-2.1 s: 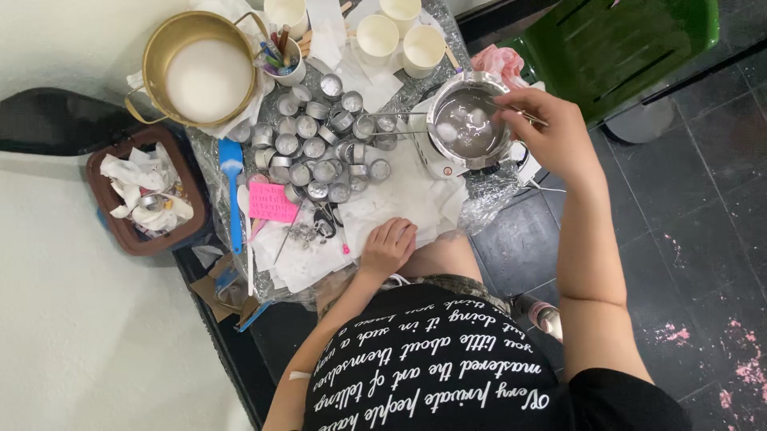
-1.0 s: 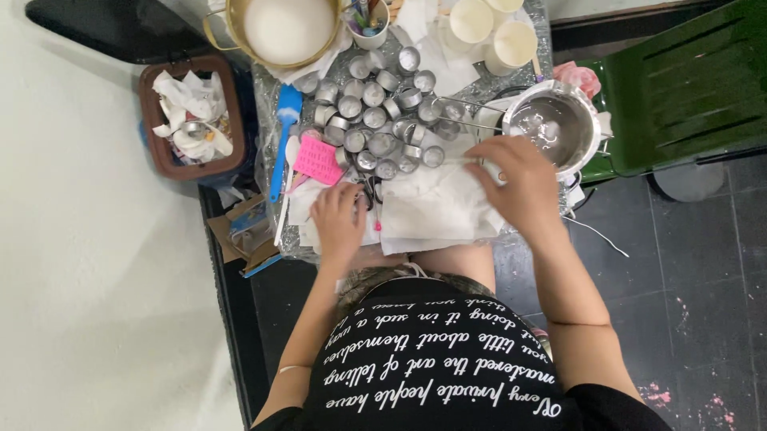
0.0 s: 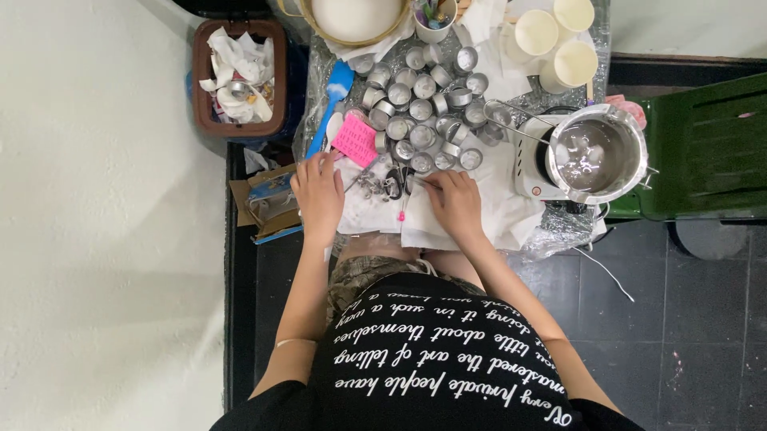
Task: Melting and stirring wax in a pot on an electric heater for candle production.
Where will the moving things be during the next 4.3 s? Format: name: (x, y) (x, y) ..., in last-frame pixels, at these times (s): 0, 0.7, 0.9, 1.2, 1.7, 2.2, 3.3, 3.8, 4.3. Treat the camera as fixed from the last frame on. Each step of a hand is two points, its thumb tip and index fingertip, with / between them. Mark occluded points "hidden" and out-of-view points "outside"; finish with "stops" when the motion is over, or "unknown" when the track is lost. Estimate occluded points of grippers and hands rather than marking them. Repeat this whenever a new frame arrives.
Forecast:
white plastic spoon: (328, 145) (326, 135) (328, 135) (329, 144) (336, 134) (313, 114) (347, 111) stops
pink sticky note: (356, 140) (356, 140) (356, 140) (352, 122) (352, 126) (348, 111) (363, 127) stops
pink tweezers: hidden hidden hidden hidden hidden hidden (428, 150) (558, 186) (583, 189)
left hand: (340, 173)/(336, 157) (328, 143)/(322, 135) (329, 141)/(321, 133) (329, 144)/(323, 136) (342, 167)/(332, 139) (313, 135)/(307, 122) (426, 154)/(420, 126) (542, 172)/(548, 166) (568, 169)/(575, 163)
right hand: (427, 188)/(429, 182) (431, 192)/(432, 181) (399, 186)/(398, 172) (337, 159)/(335, 139) (346, 159)/(342, 145) (346, 120)/(351, 110) (425, 164)/(436, 160) (547, 184)/(561, 187) (578, 194)/(591, 202)

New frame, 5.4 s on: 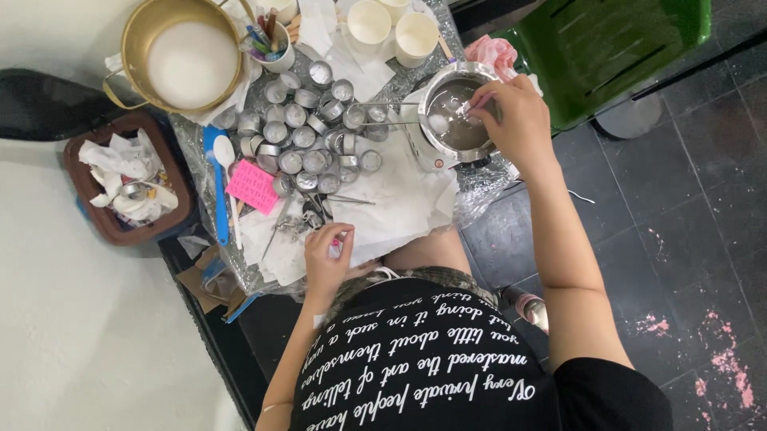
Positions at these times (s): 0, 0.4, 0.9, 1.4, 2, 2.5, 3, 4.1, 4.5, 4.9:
pink tweezers: (481, 104) (485, 96) (486, 91) (514, 76) (542, 61) (507, 108) (297, 220) (451, 75) (463, 69) (452, 68)
thin metal pick: (274, 231) (274, 231) (274, 231) (274, 231) (274, 231) (273, 210) (260, 196) stops
left hand: (352, 234)/(349, 230) (369, 236)/(366, 230) (370, 236)/(369, 232) (370, 234)/(368, 225) (301, 236)/(297, 227) (272, 239)/(274, 222) (243, 214)/(244, 200) (229, 230)/(224, 221) stops
right hand: (471, 116)/(475, 103) (472, 106)/(479, 96) (474, 97)/(483, 88) (500, 81)/(511, 77) (531, 70)/(542, 62) (489, 104)/(504, 109) (288, 226)/(293, 218) (442, 87)/(449, 76) (448, 80)/(460, 71) (441, 82)/(452, 73)

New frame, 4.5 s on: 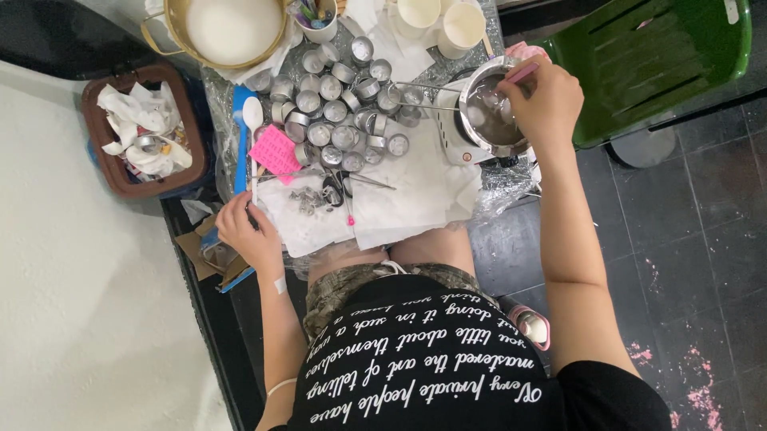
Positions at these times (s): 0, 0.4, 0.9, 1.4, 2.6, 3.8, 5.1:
pink tweezers: (515, 78) (503, 76) (559, 77) (572, 79) (313, 189) (508, 97) (541, 90)
right hand: (498, 86)/(512, 79) (490, 88)/(502, 80) (544, 78)/(562, 72) (561, 80)/(574, 78) (302, 200)/(309, 190) (495, 110)/(507, 99) (528, 98)/(542, 95)

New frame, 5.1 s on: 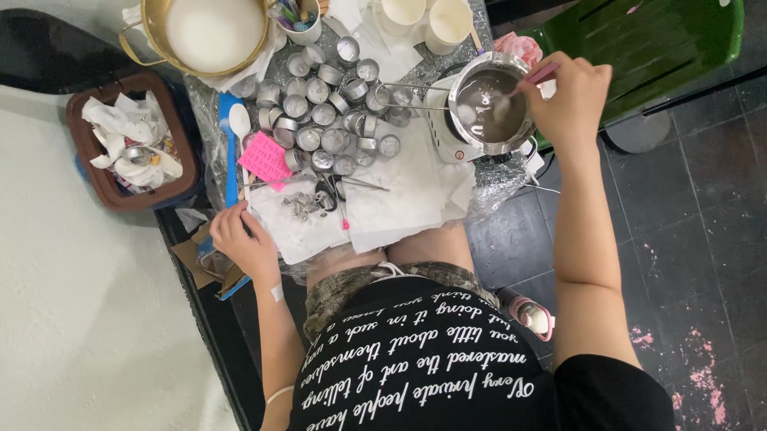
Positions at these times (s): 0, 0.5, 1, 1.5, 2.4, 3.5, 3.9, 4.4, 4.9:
pink tweezers: (536, 78) (554, 77) (517, 121) (334, 215) (516, 73) (556, 76) (377, 169) (358, 183) (536, 82)
right hand: (522, 87)/(537, 82) (541, 82)/(551, 85) (488, 119)/(504, 126) (325, 217)/(328, 210) (506, 85)/(523, 73) (541, 78)/(555, 75) (367, 171)/(369, 170) (352, 187)/(356, 176) (537, 87)/(546, 76)

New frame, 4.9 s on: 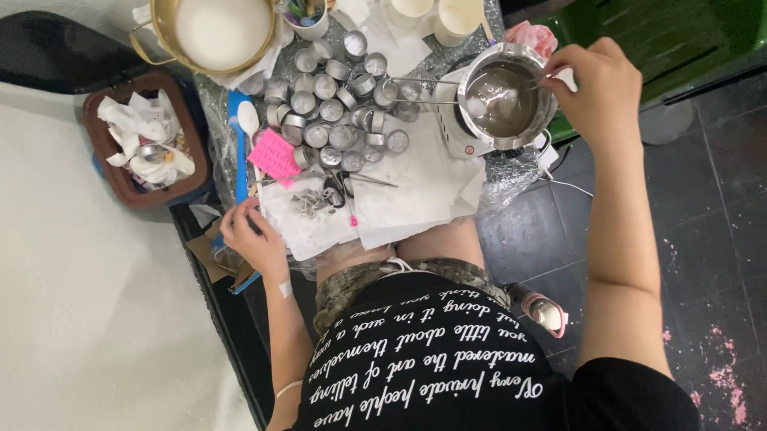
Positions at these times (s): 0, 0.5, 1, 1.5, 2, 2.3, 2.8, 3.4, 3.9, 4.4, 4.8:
pink tweezers: (548, 75) (540, 67) (560, 57) (572, 54) (389, 176) (321, 204) (523, 110) (512, 83) (538, 68) (533, 75) (530, 71)
right hand: (549, 80)/(558, 70) (534, 77)/(545, 69) (556, 70)/(567, 65) (564, 67)/(576, 66) (386, 176)/(392, 174) (313, 209)/(314, 201) (506, 107)/(517, 103) (500, 96)/(512, 89) (526, 77)/(538, 75) (520, 86)/(530, 81) (517, 82)/(529, 77)

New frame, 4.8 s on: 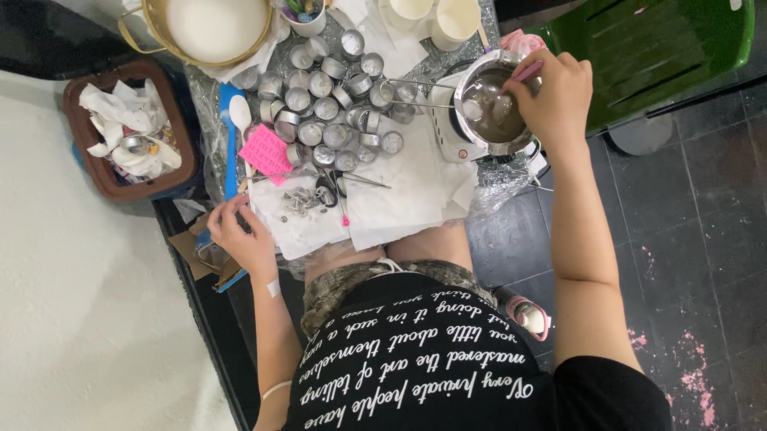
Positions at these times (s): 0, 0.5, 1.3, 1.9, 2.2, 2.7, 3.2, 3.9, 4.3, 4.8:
pink tweezers: (524, 75) (560, 66) (555, 89) (320, 210) (357, 185) (528, 86) (530, 85) (518, 85) (509, 89) (539, 79)
right hand: (510, 85)/(523, 81) (543, 78)/(556, 75) (539, 97)/(549, 95) (312, 217)/(312, 210) (352, 190)/(357, 179) (517, 98)/(530, 92) (519, 97)/(530, 93) (511, 96)/(518, 89) (501, 104)/(511, 94) (530, 89)/(542, 81)

